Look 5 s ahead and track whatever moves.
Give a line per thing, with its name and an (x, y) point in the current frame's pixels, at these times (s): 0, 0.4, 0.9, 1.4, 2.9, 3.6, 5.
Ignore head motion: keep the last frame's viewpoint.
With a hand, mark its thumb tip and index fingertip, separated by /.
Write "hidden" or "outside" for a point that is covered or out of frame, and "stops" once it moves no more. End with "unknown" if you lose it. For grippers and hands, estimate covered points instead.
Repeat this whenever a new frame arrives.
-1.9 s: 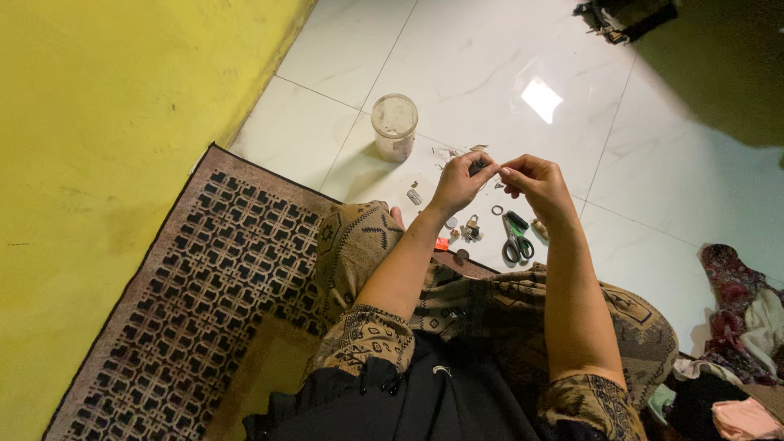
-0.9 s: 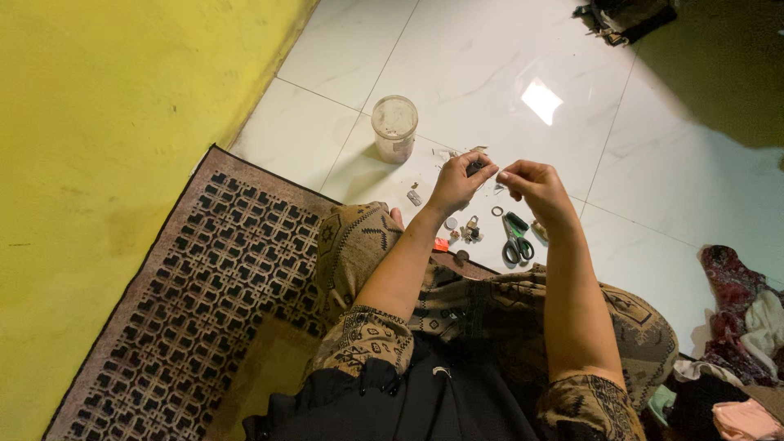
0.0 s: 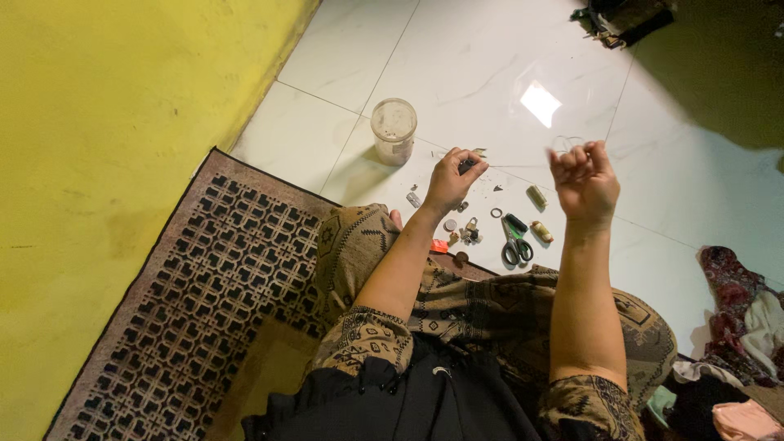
gray thread spool: (466, 165) (472, 170) (461, 163) (461, 165) (456, 165) (436, 158) (458, 158)
long strand of dark thread: (539, 164) (538, 159) (536, 152) (538, 162) (538, 157) (503, 149) (547, 166)
left hand: (487, 164)/(480, 167) (493, 170)/(488, 170) (485, 163)/(481, 166) (485, 163)/(481, 167) (478, 164)/(479, 162) (453, 151)/(455, 149) (455, 161)/(460, 140)
right hand: (600, 140)/(589, 150) (490, 176)/(490, 175) (580, 148)/(582, 161) (618, 146)/(608, 158) (582, 142)/(580, 151) (538, 147)/(543, 148) (578, 158)/(588, 151)

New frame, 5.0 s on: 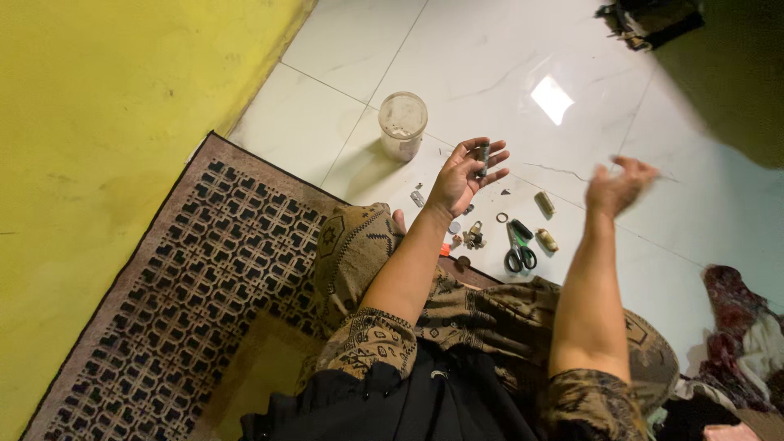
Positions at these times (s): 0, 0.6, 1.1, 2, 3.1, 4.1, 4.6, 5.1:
gray thread spool: (483, 160) (475, 154) (464, 152) (470, 157) hidden (567, 161) (542, 151) (537, 126)
long strand of dark thread: (568, 173) (563, 176) (569, 170) (586, 177) (639, 152) (632, 154) (614, 148) (549, 151)
left hand: (479, 164)/(486, 142) (479, 158)/(476, 136) (467, 153)/(461, 136) (473, 158)/(468, 142) (509, 182)/(510, 180) (606, 178)/(607, 163) (576, 160)/(574, 162) (576, 125)/(575, 126)
right hand: (602, 166)/(614, 161) (602, 177)/(608, 174) (603, 174)/(608, 174) (688, 204)/(695, 200) (773, 113)/(780, 116) (714, 125)/(709, 133) (716, 132)/(723, 131) (538, 185)/(534, 171)

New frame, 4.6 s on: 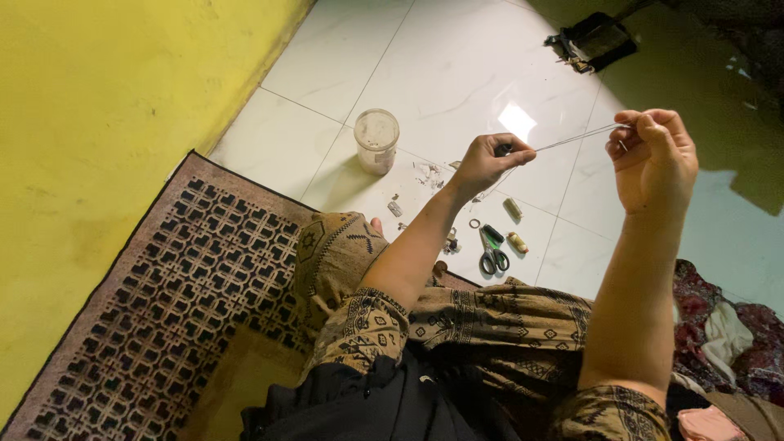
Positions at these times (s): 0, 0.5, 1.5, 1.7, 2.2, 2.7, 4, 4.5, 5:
gray thread spool: (503, 149) (496, 126) (443, 122) (458, 117) (446, 55) (414, 58) (477, 135) (448, 144) (451, 131)
long strand of dark thread: (564, 141) (511, 150) (523, 152) (538, 180) (538, 120) (502, 140) (505, 129) stops
left hand: (533, 155)/(532, 157) (529, 123)/(529, 124) (460, 125)/(457, 127) (460, 123)/(462, 123) (459, 64)/(454, 62) (424, 56)/(418, 59) (485, 139)/(476, 113) (445, 142)/(451, 134) (442, 137)/(442, 128)
right hand: (641, 119)/(646, 118) (504, 185)/(500, 173) (687, 175)/(688, 173) (697, 220)/(704, 216) (662, 217)/(664, 216) (620, 196)/(617, 195) (547, 186)/(533, 194) (621, 170)/(614, 178) (612, 192)/(614, 184)

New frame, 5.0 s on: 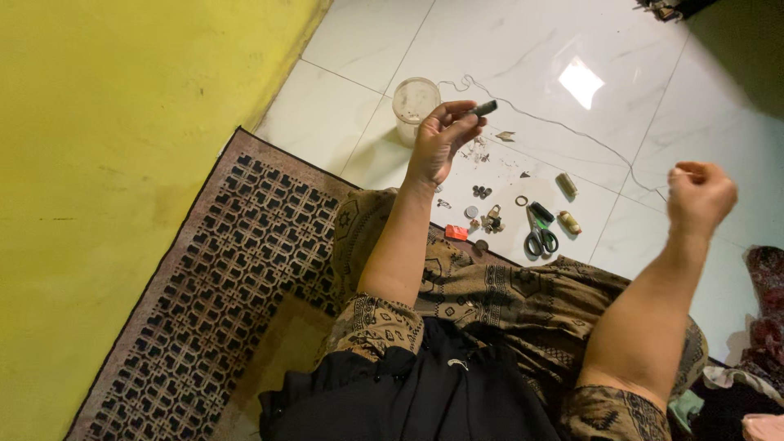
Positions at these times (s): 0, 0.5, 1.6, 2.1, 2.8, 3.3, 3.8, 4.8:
gray thread spool: (481, 110) (536, 136) (524, 138) (539, 146) (539, 189) (530, 143) (536, 182) (524, 158)
left hand: (470, 118)/(471, 107) (525, 145)/(529, 132) (513, 147)/(513, 134) (520, 155)/(523, 144) (530, 188)/(537, 182) (518, 153)/(518, 143) (526, 185)/(534, 176) (511, 161)/(518, 155)
right hand: (673, 176)/(678, 167) (527, 168)/(520, 168) (548, 168)/(543, 166) (578, 159)/(574, 159) (573, 169)/(575, 166) (521, 176)/(521, 174) (547, 164)/(549, 166) (537, 168)/(541, 167)

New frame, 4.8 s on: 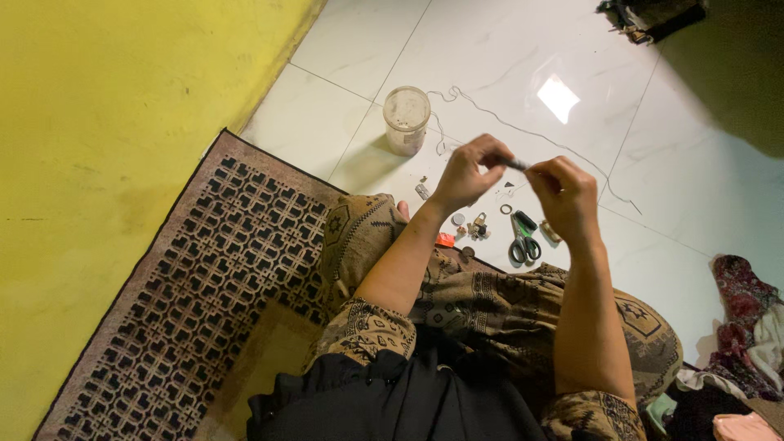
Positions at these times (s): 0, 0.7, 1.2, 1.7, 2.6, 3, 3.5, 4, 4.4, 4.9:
gray thread spool: (516, 164) (521, 154) (533, 192) (512, 157) (512, 152) (528, 191) (510, 155) (530, 187) (513, 164) (530, 182)
left hand: (503, 167)/(510, 161) (511, 162)/(507, 153) (520, 197)/(521, 187) (505, 164)/(503, 156) (504, 159)/(501, 152) (514, 193)/(518, 186) (505, 162)/(502, 154) (516, 191)/(516, 183) (506, 172)/(506, 166) (516, 188)/(514, 181)
right hand: (528, 173)/(532, 173) (510, 180)/(514, 177) (542, 174)/(545, 174) (513, 181)/(518, 179) (514, 183)/(518, 180) (539, 176)/(543, 175) (514, 183)/(517, 180) (538, 177)/(541, 176) (517, 183)/(520, 182) (544, 179)/(546, 178)

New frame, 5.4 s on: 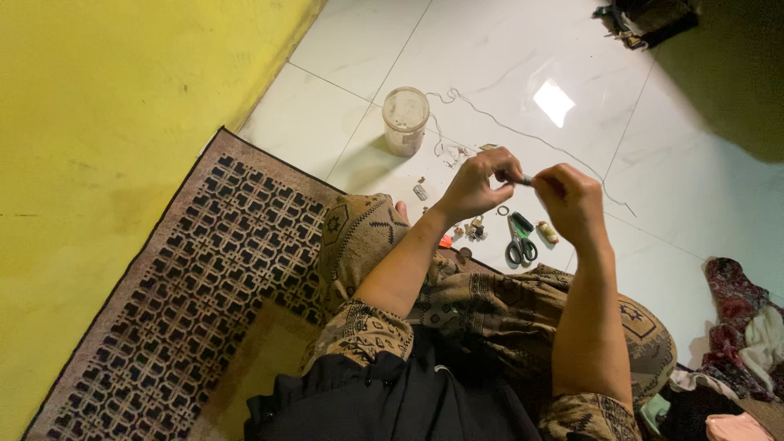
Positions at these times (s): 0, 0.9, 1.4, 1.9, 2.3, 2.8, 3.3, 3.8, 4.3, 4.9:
gray thread spool: (522, 179) (520, 166) (534, 163) (514, 173) (504, 168) (500, 167) (503, 167) (498, 168) (494, 163) (493, 163)
black thread spool: (523, 222) (523, 222) (523, 222) (523, 222) (519, 216) (524, 169) (512, 169) (508, 169) (505, 163) (503, 162)
golden yellow thread spool: (548, 232) (548, 232) (548, 232) (548, 232) (548, 232) (548, 232) (548, 232) (548, 232) (545, 229) (523, 173)
left hand: (514, 185)/(517, 181) (517, 176)/(513, 172) (526, 187)/(533, 178) (514, 178)/(515, 162) (504, 171)/(503, 161) (503, 171)/(502, 159) (504, 174)/(504, 166) (504, 174)/(509, 167) (502, 171)/(505, 163) (500, 169)/(504, 163)
right hand: (534, 181)/(539, 180) (531, 169)/(533, 173) (543, 164)/(534, 169) (533, 170)/(527, 176) (527, 219)/(527, 214) (522, 178)/(524, 172) (516, 176)/(520, 174) (531, 179)/(531, 173) (541, 225)/(557, 223) (529, 174)/(530, 163)

